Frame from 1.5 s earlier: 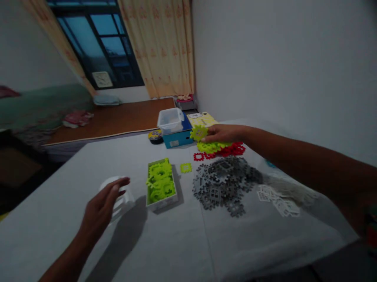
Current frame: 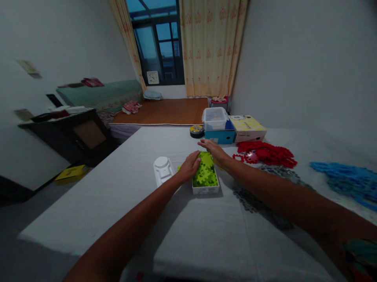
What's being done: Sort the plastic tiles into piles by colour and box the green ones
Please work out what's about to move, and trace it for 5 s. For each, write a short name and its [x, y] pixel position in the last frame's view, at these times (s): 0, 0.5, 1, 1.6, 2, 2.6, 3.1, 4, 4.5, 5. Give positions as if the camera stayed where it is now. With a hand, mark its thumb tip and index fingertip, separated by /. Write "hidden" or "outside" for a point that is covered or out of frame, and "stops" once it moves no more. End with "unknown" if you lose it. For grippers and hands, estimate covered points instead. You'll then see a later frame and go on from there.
green square frame tile: [224, 166] [223, 166] [215, 170] hidden hidden hidden hidden hidden hidden hidden
green toothed tile: [179, 168] [188, 171] [185, 157] [201, 160] hidden hidden hidden hidden hidden hidden
green open-centred tile: hidden hidden hidden hidden hidden hidden hidden [184, 175] [180, 168] [183, 160]
green toothed tile: hidden hidden hidden hidden hidden hidden [207, 185] [195, 207] [198, 184] [198, 178]
left hand: [199, 158]/[201, 152] [184, 174]/[189, 170] [182, 155]/[185, 150] [197, 157]/[201, 155] [210, 169]/[206, 156] [197, 156]/[202, 152] [195, 173]/[198, 157] [182, 176]/[186, 167] [179, 168]/[180, 162] [181, 161]/[184, 157]
right hand: [205, 140]/[199, 140] [224, 172]/[220, 162] [215, 173]/[216, 166] [209, 168]/[205, 156] [206, 155]/[202, 151] [213, 182]/[207, 171] [214, 187]/[209, 173] [199, 207]/[195, 200] [202, 184]/[197, 179] [201, 176]/[200, 177]

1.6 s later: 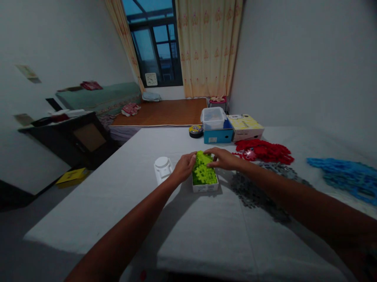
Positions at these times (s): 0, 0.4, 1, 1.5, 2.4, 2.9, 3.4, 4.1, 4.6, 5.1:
green open-centred tile: hidden hidden hidden hidden [183, 174] [179, 167] [182, 159] [193, 160] hidden hidden
green toothed tile: hidden hidden hidden [205, 182] [195, 204] [197, 182] [197, 176] hidden hidden hidden
left hand: [196, 156]/[200, 154] [208, 167]/[204, 155] [195, 155]/[200, 151] [193, 172]/[197, 156] [181, 175]/[185, 166] [178, 167]/[179, 162] [179, 160]/[183, 156] [192, 156]/[190, 155] [195, 163]/[193, 160] [182, 160]/[184, 157]
right hand: [208, 167]/[203, 155] [204, 154]/[201, 150] [211, 179]/[206, 169] [213, 185]/[208, 171] [199, 205]/[194, 198] [201, 182]/[195, 177] [200, 174]/[199, 176] [216, 166]/[211, 164] [223, 180]/[218, 178] [221, 165]/[214, 160]

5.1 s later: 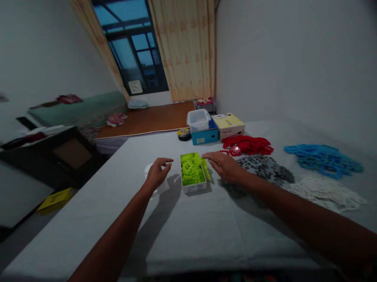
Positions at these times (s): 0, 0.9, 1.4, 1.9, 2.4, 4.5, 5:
white moulded box lid: [153, 179] [153, 179] [153, 179] [154, 180] [156, 177] [191, 168] [197, 166]
green square frame tile: hidden [205, 148] [202, 147] [199, 147] [198, 160] hidden hidden
left hand: [171, 164]/[173, 162] [165, 175]/[169, 173] [147, 182]/[150, 179] [152, 182]/[149, 174] [161, 178]/[161, 168] [179, 164]/[185, 162] [185, 175]/[187, 172]
right hand: [207, 164]/[201, 160] [202, 155]/[202, 149] [207, 163]/[202, 159] [201, 152]/[201, 148] [199, 156]/[198, 157] [192, 170]/[203, 150] [196, 193]/[210, 156]

